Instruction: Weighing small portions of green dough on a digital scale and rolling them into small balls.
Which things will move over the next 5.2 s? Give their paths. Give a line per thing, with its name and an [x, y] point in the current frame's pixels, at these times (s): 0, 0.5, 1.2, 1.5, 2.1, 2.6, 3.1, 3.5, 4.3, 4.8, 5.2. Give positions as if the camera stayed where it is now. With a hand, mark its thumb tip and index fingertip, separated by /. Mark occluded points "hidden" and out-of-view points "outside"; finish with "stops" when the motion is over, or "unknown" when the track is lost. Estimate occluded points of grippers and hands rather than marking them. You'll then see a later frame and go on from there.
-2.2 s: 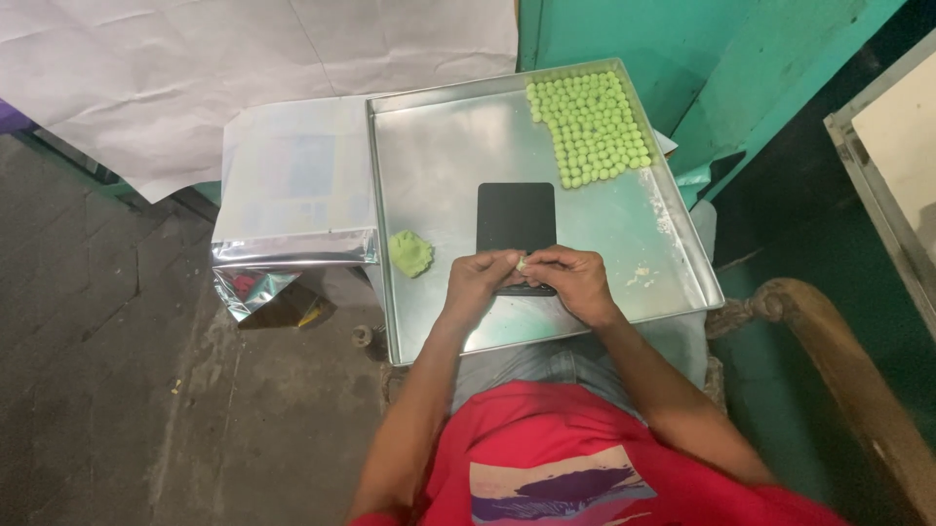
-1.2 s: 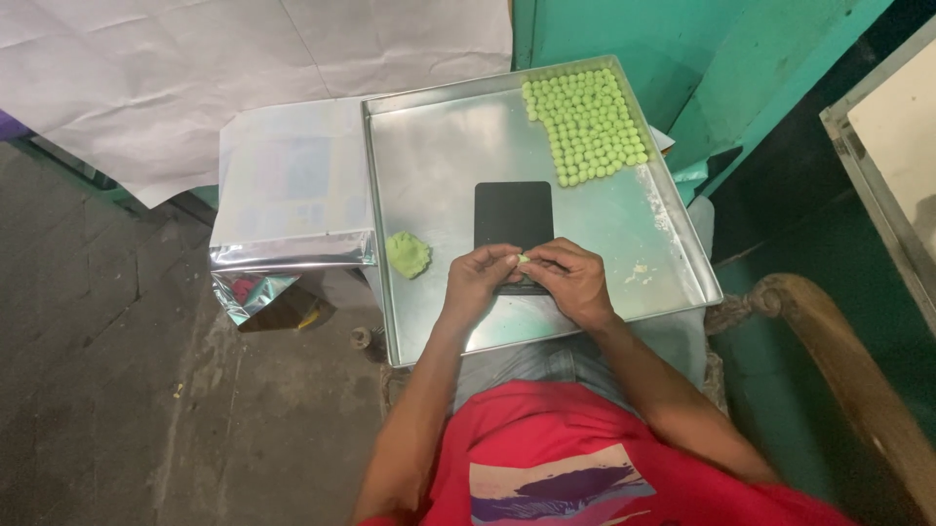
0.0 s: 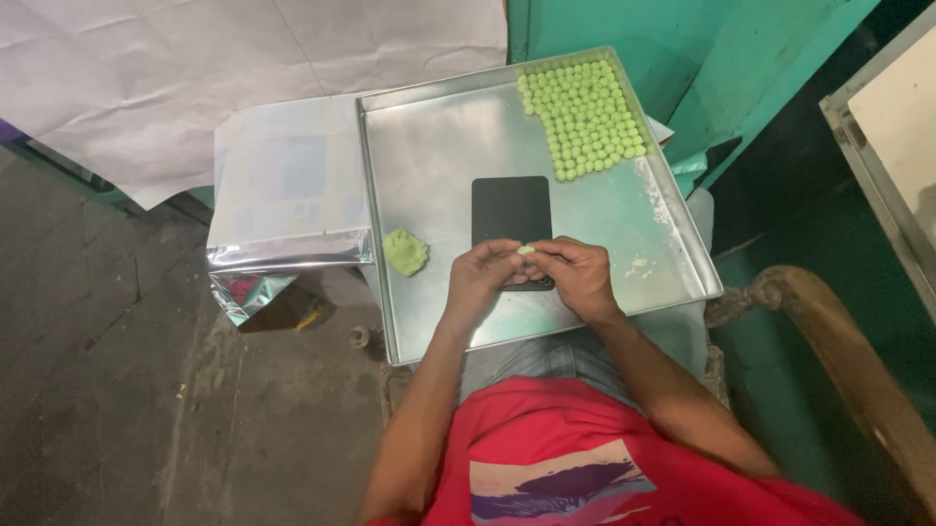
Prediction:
small green dough ball: [525, 250] [531, 277] [519, 263] [521, 266] [575, 229] [618, 200] hidden hidden hidden hidden [574, 184]
left hand: [522, 259]/[521, 248] [527, 285]/[528, 263] [510, 262]/[516, 260] [514, 261]/[523, 261] [456, 228]/[452, 227] [419, 217]/[412, 212] [422, 220]/[420, 222] stops
right hand: [531, 257]/[529, 247] [534, 269]/[532, 277] [519, 272]/[520, 243] [512, 276]/[506, 252] [578, 217]/[561, 220] [599, 197]/[599, 201] [597, 220]/[599, 207] [584, 225]/[599, 191] [586, 254]/[590, 221] [593, 252]/[578, 229] [573, 189]/[572, 178]

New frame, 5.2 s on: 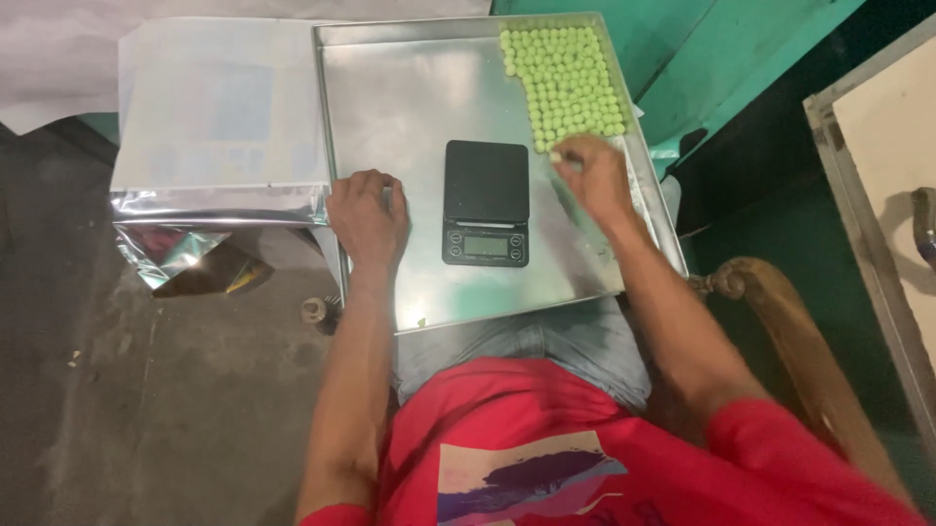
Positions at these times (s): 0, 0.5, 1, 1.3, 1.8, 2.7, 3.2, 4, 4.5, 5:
small green dough ball: [556, 156] [516, 77] stops
small green dough ball: hidden hidden hidden hidden hidden [492, 189] [493, 186] [511, 214] [505, 216] [502, 227]
left hand: [395, 184]/[391, 185] [394, 182]/[395, 184] [389, 227]/[363, 178] [413, 250]/[371, 193] [429, 235]/[400, 201] [415, 219]/[390, 177] [494, 191]/[488, 178] [503, 218]/[509, 220] [497, 222]/[499, 207] [489, 221]/[502, 232]
right hand: [554, 162]/[555, 149] [513, 80]/[514, 73] [542, 82]/[538, 72] [440, 232]/[438, 213] [407, 239]/[414, 226] [522, 171]/[518, 150] [524, 204]/[528, 184] [510, 223]/[512, 210] [505, 227]/[507, 208] [504, 233]/[505, 220]

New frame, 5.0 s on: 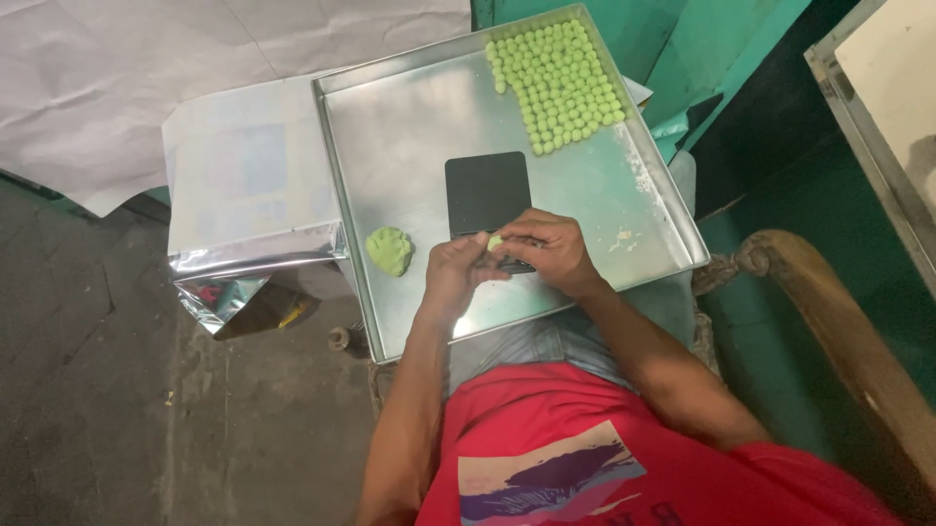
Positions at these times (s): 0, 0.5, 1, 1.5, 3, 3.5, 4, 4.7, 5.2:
left hand: [485, 236]/[500, 245] [488, 243]/[492, 234] [493, 239]/[506, 235] [488, 245]/[497, 238] [495, 247]/[500, 235] [478, 304]/[487, 258] [433, 273]/[473, 218] [398, 286]/[426, 208] [480, 300]/[468, 217]
right hand: [498, 246]/[498, 233] [504, 244]/[502, 235] [504, 245]/[504, 230] [504, 243]/[502, 234] [488, 266]/[483, 221] [507, 263]/[478, 210] [539, 305]/[507, 225] [516, 296]/[462, 257] [482, 302]/[463, 283]

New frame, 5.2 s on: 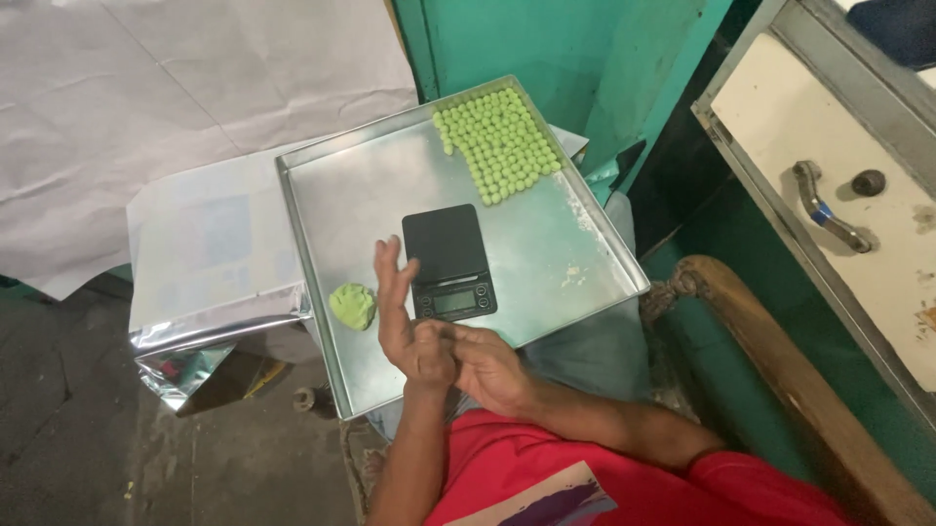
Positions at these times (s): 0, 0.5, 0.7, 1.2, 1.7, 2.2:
small green dough ball: hidden [531, 255] [558, 246] [514, 235] [500, 190] hidden
left hand: [426, 333]/[413, 261] [399, 334]/[384, 312] [387, 333]/[375, 314] [342, 346]/[345, 326] [355, 354]/[360, 340] [358, 354]/[369, 341]
right hand: [443, 342]/[424, 326] [531, 257]/[522, 243] [557, 243]/[556, 234] [514, 238]/[511, 224] [499, 195]/[503, 180] [448, 163]/[452, 161]

